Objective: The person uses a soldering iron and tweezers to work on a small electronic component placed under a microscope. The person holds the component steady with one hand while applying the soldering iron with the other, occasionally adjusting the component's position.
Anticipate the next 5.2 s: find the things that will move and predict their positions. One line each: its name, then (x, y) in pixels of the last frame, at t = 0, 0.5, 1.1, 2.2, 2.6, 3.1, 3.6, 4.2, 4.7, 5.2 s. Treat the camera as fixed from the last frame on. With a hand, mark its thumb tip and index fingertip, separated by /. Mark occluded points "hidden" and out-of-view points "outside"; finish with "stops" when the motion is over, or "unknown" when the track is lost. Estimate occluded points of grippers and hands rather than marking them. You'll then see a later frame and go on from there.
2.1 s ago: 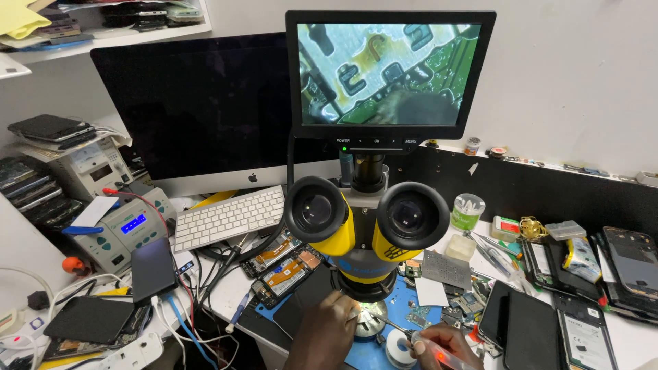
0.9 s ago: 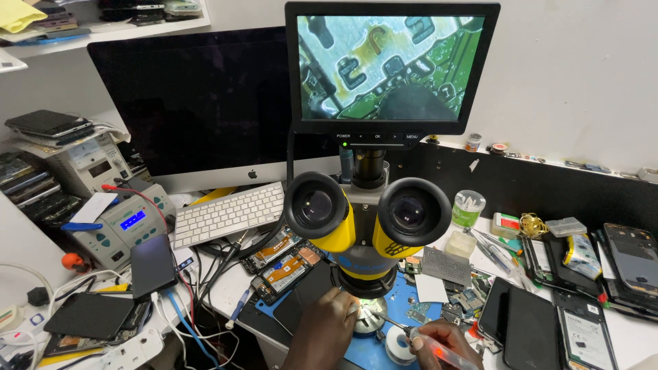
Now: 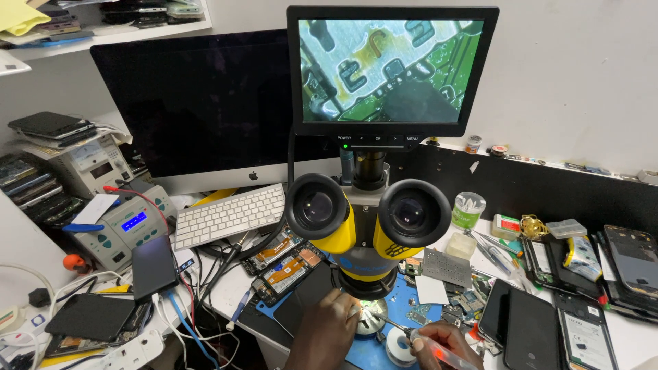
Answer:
left hand: (359, 309)/(352, 312) (359, 310)/(352, 312) (363, 313)/(360, 311) (357, 313)/(352, 299) (357, 316)/(354, 306) (356, 315)/(352, 312) (352, 322)/(351, 312) (354, 322)/(355, 311) (354, 319)/(353, 311) (351, 317)/(351, 310)
right hand: (414, 334)/(419, 329) (416, 334)/(422, 333) (423, 334)/(423, 334) (420, 332)/(424, 332) (421, 332)/(425, 331) (427, 339)/(429, 332) (425, 338)/(426, 334) (422, 335)/(423, 338) (418, 341)/(421, 333) (418, 344)/(423, 331)

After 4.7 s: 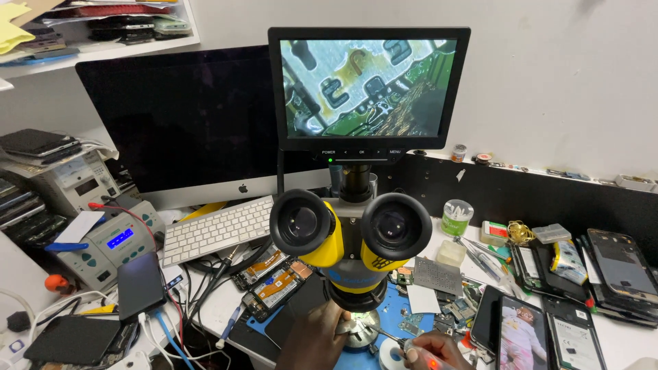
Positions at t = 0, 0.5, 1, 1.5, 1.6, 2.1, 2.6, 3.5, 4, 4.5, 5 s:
left hand: (345, 331)/(344, 323) (342, 329)/(342, 322) (342, 331)/(342, 324) (342, 329)/(342, 324) (344, 331)/(343, 323) (329, 328)/(327, 315) (325, 323)/(319, 313) (322, 316)/(314, 313) (321, 322)/(315, 314) (321, 326)/(315, 316) (325, 328)/(319, 314)

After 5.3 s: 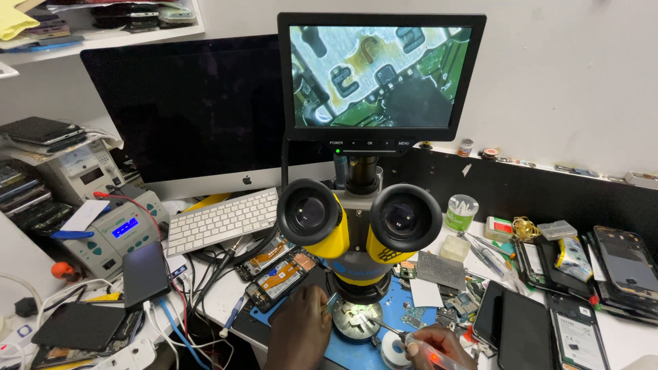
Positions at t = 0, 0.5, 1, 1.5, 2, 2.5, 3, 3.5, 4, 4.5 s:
left hand: (329, 320)/(323, 305) (330, 320)/(325, 302) (329, 316)/(328, 303) (328, 317)/(330, 301) (328, 315)/(330, 302) (329, 310)/(333, 300) (336, 311)/(341, 308) (334, 313)/(346, 312) stops

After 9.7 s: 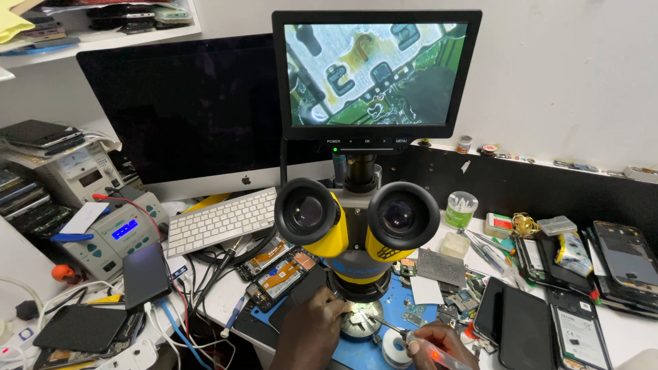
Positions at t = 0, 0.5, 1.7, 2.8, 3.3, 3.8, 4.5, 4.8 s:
left hand: (343, 316)/(349, 309) (340, 316)/(350, 309) (343, 316)/(349, 307) (344, 316)/(349, 307) (341, 316)/(349, 308) (342, 316)/(349, 308) (338, 311)/(344, 309) (335, 305)/(337, 307)

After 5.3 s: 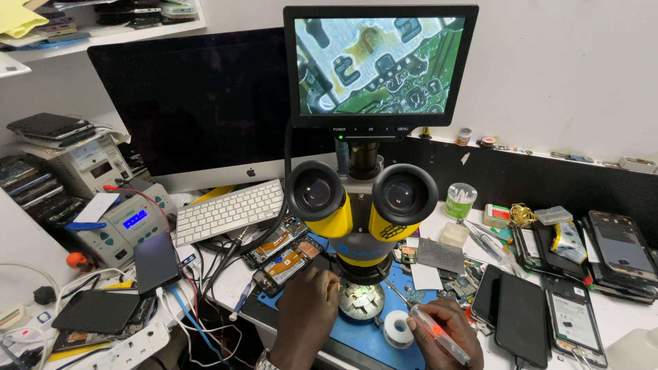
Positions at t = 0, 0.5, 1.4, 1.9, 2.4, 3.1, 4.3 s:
soldering iron with clear red-lit handle: (430, 326) (439, 330) (558, 326) (556, 363) (497, 349) (417, 335) (414, 329)
metal tweezers: (584, 363) (584, 363) (584, 363) (474, 341) (361, 320) (314, 314) (320, 318)
yellow spool of desoldering braid: (332, 288) (339, 287) (318, 299) (318, 299) (318, 299) hidden hidden
left hand: (336, 286)/(335, 287) (344, 282)/(343, 283) (491, 341)/(493, 338) outside/(576, 366) (374, 315)/(371, 313) (334, 314)/(324, 308) (338, 312)/(331, 312)
right hand: (411, 318)/(420, 308) (423, 322)/(429, 318) (540, 335)/(546, 304) outside/(544, 344) (490, 343)/(469, 351) (404, 331)/(408, 313) (407, 327)/(411, 318)

